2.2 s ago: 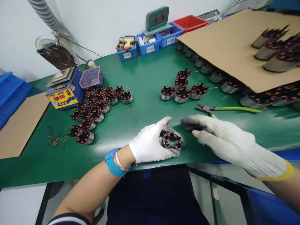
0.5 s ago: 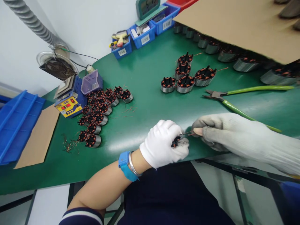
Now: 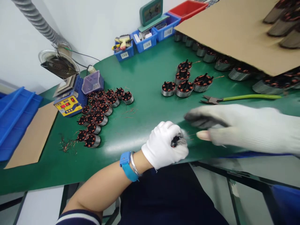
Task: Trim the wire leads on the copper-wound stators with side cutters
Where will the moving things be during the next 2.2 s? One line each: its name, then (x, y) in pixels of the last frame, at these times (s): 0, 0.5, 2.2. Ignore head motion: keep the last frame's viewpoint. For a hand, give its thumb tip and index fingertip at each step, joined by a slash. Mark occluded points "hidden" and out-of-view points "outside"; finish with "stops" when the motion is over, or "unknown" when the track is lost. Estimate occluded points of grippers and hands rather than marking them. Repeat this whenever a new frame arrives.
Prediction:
copper-wound stator: (177, 141) (174, 139) (180, 134)
left hand: (181, 142)/(179, 140) (180, 142)/(176, 137) (169, 128)/(158, 135)
right hand: (189, 130)/(189, 121) (178, 141)/(194, 145) (187, 127)/(202, 141)

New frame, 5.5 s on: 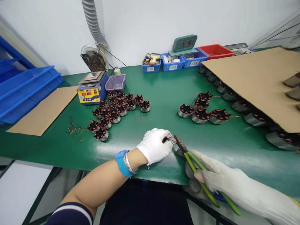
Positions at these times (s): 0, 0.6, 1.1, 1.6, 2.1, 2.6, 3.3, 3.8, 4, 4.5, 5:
copper-wound stator: (167, 140) (164, 141) (161, 136) (179, 117) (182, 112) (182, 112) (182, 112) (182, 112) (182, 112) (182, 112) (178, 109)
green-handled side cutters: hidden (192, 160) (297, 120) (238, 137) (196, 145) stops
bunch of copper-wound stators: (206, 110) (206, 110) (206, 110) (206, 110) (206, 110) (202, 103) (200, 101) (297, 100) outside outside outside
copper-wound stator: (186, 111) (186, 111) (186, 111) (186, 111) (186, 111) (186, 111) (186, 111) (186, 111) (186, 111) (186, 111) (181, 99)
left hand: (172, 139)/(170, 143) (176, 147)/(167, 140) (174, 143)/(166, 130) (192, 134)/(179, 108) (167, 122)/(159, 112) (169, 126)/(164, 117) (173, 130)/(171, 123) stops

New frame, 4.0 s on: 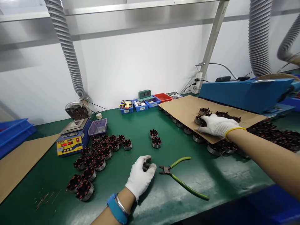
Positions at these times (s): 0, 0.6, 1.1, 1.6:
copper-wound stator: (156, 142) (156, 142) (154, 140) (206, 126)
copper-wound stator: (153, 134) (153, 134) (152, 134) (202, 121)
right hand: (195, 126)/(202, 120) (157, 134)/(160, 120) (149, 140)/(150, 132) (201, 127)/(200, 119)

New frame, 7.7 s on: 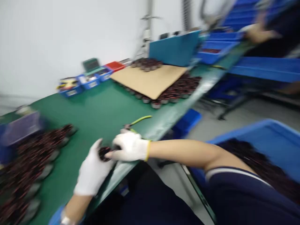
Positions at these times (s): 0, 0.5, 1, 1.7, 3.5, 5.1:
copper-wound stator: (105, 153) (98, 152) (99, 152) (104, 148) (109, 152) hidden

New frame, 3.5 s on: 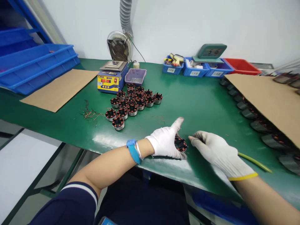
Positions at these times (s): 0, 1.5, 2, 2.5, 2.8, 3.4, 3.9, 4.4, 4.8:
copper-wound stator: (180, 145) hidden hidden (183, 150) (184, 150) (185, 155) (183, 158) stops

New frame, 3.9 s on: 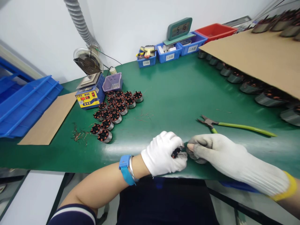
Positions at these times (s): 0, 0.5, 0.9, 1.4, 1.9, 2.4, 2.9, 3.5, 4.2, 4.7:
copper-wound stator: (177, 152) (176, 152) (176, 151) (176, 152) (179, 154) (180, 151) (179, 151) (191, 150) (193, 163) (186, 157)
left hand: (183, 153)/(180, 149) (182, 153)/(179, 149) (179, 152)/(177, 148) (181, 153)/(180, 151) (182, 153)/(178, 153) (185, 153)/(181, 146) (183, 151)/(175, 129) (196, 177)/(189, 159) (194, 183)/(181, 171) (200, 163)/(193, 148)
right hand: (183, 146)/(196, 155) (184, 145)/(195, 150) (185, 143)/(197, 149) (189, 149)/(198, 156) (181, 157)/(191, 156) (177, 158)/(189, 160) (183, 152)/(195, 159) (198, 150)/(207, 156) (198, 156)/(209, 165) (198, 148)/(203, 157)

